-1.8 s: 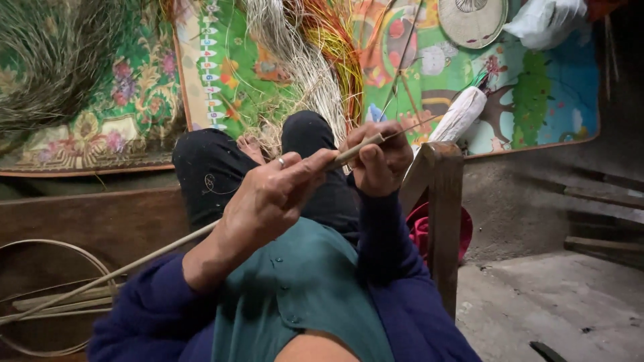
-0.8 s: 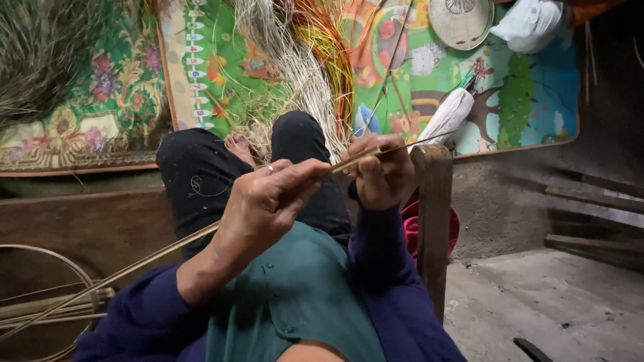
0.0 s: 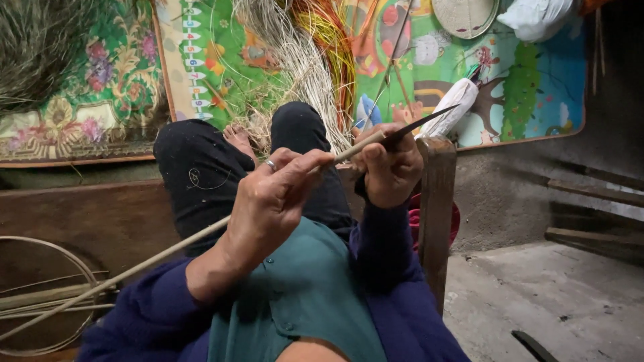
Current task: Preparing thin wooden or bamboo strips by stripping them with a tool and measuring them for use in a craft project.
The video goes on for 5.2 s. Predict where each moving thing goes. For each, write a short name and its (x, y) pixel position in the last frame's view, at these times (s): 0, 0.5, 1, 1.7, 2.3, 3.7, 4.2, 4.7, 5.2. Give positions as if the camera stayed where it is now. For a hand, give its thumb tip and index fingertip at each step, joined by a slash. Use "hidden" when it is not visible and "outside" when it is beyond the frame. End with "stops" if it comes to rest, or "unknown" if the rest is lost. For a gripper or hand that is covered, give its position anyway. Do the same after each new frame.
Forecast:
small dark-bladed knife: (399, 136) (397, 137) (396, 140) (396, 151) (380, 150) (414, 98) (371, 95) (326, 121) (355, 97)
long bamboo strip: (176, 247) (174, 250) (172, 253) (171, 259) (170, 261) (297, 174) (306, 154) (300, 145) (312, 140)
thin pale bamboo sliver: hidden hidden hidden hidden hidden hidden (399, 57) (361, 79) (379, 61)
left hand: (320, 175)/(331, 154) (319, 179)/(331, 157) (319, 185)/(331, 161) (321, 191)/(334, 171) (325, 184)/(332, 166) (262, 210)/(282, 182) (268, 195)/(280, 178) (266, 181)/(274, 162) (258, 202)/(271, 185)
right hand: (373, 147)/(375, 133) (367, 147)/(375, 136) (367, 148)/(373, 144) (368, 153)/(373, 152) (349, 161)/(347, 163) (428, 72)/(415, 87) (367, 79)/(360, 94) (306, 127)/(305, 135) (342, 93)/(332, 119)

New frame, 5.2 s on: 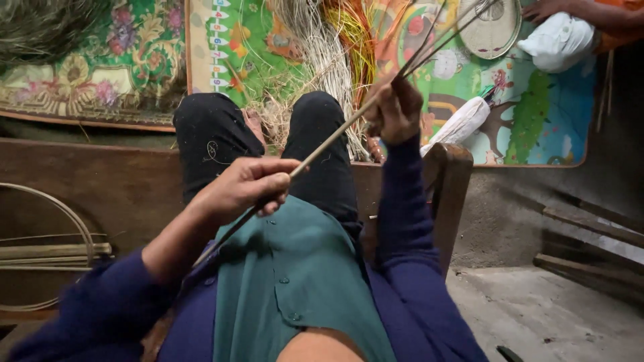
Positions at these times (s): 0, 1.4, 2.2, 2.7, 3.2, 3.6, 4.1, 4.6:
small dark-bladed knife: (396, 88) (361, 69) (339, 60) (299, 89) (348, 103) (334, 142) (315, 198) (356, 165)
long bamboo strip: (347, 125) (335, 95) (313, 97) (291, 101) (342, 89) (361, 72) (309, 39) (214, 46)
thin pale bamboo sliver: (428, 55) (383, 29) (362, 19) hidden hidden hidden hidden hidden
left hand: (285, 179)/(298, 164) (279, 173)/(289, 151) (268, 163)/(278, 139) (278, 137)/(284, 114) (350, 56)/(354, 78) (363, 51)/(373, 62) (310, 15)/(323, 20) (216, 60)/(224, 68)
right hand: (385, 82)/(368, 107) (360, 59)/(348, 82) (335, 56)/(328, 82) (293, 94)/(295, 124) (342, 86)/(349, 108) (362, 88)/(358, 89) (323, 197)/(346, 208) (353, 147)/(353, 170)

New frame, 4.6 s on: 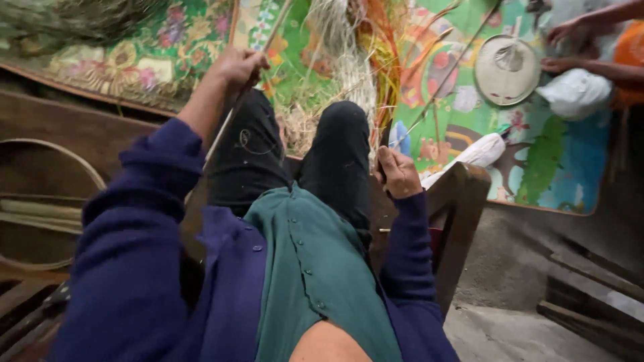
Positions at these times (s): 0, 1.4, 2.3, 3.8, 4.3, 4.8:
small dark-bladed knife: (381, 166) (346, 113) (340, 129) (318, 134) (393, 130) (475, 107)
long bamboo strip: (264, 45) (233, 160) (273, 141) (280, 127) (296, 141) (251, 148)
left hand: (263, 58)/(269, 66) (201, 184)/(212, 176) (276, 141)/(276, 137) (291, 130)/(303, 113) (274, 156)/(285, 140) (236, 159)/(251, 150)
right hand: (382, 148)/(378, 171) (345, 82)/(340, 75) (337, 106)/(331, 99) (320, 122)/(311, 107) (393, 106)/(384, 94) (480, 82)/(473, 72)

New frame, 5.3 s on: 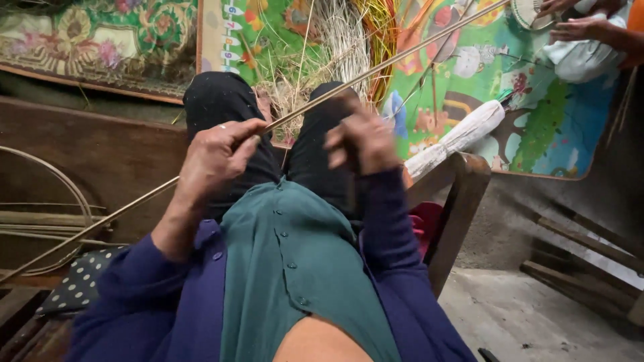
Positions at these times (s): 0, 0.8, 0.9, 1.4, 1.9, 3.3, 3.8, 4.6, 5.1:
small dark-bladed knife: (351, 146) (395, 128) (421, 116) (452, 124) (296, 154) (478, 98) (351, 147) (341, 142) (337, 141)
long bamboo strip: (257, 133) (257, 150) (242, 154) (132, 168) (248, 140) outside (55, 110) (155, 12) (209, 148)
left hand: (259, 141)/(267, 126) (242, 162)/(248, 151) (231, 163)/(238, 152) (199, 137)/(204, 130) (260, 132)/(261, 126) (94, 127)/(115, 110) unknown
right hand: (355, 104)/(349, 104) (399, 94)/(392, 86) (426, 85)/(417, 80) (470, 75)/(464, 61) (284, 122)/(276, 110) (490, 65)/(486, 60) (344, 108)/(342, 105) (332, 109)/(331, 108) (328, 109)/(325, 106)

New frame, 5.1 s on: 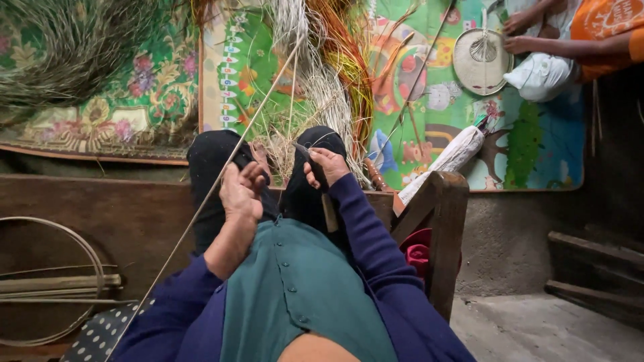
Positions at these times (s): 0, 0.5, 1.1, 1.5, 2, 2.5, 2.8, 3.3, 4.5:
small dark-bladed knife: (320, 179) (294, 213) (312, 222) (324, 230) stops
long bamboo strip: (206, 198) (203, 202) (197, 213) stops
left hand: (231, 165)/(237, 163) (231, 142)/(243, 129) (202, 107)/(281, 81) (220, 110)/(297, 94) (247, 118)/(303, 92) (245, 122)/(291, 92) (247, 125)/(294, 102) (243, 121)/(290, 93) (255, 148)/(288, 98)
right hand: (311, 153)/(308, 151) (292, 211)/(290, 209) (317, 220)/(315, 211) (328, 190)/(325, 180) (336, 157)/(331, 129) (338, 149)/(327, 124) (340, 153)/(328, 125) (339, 151)/(328, 123) (331, 131)/(322, 122)

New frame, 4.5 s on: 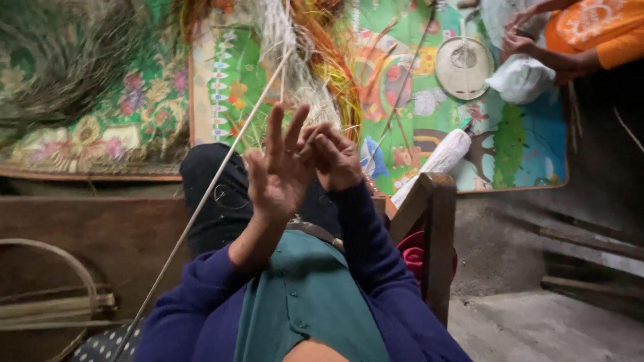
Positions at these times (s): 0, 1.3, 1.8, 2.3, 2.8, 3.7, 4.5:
small dark-bladed knife: (320, 232) (296, 226) (318, 188) (286, 188) (320, 161) (329, 150) (296, 170)
long bamboo strip: (198, 210) (207, 191) (192, 191) (240, 193) (217, 222) (195, 224) (218, 183)
left hand: (245, 155)/(275, 107) (235, 157)/(231, 148) (217, 164)/(216, 154) (245, 188)/(252, 182) (208, 237)/(220, 224) (214, 207)/(219, 201) (254, 153)/(254, 144)
right hand: (319, 137)/(310, 129) (297, 219)/(303, 221) (305, 158)/(304, 154) (263, 163)/(255, 156) (304, 128)/(297, 125) (316, 118)/(313, 118) (282, 145)/(275, 135)

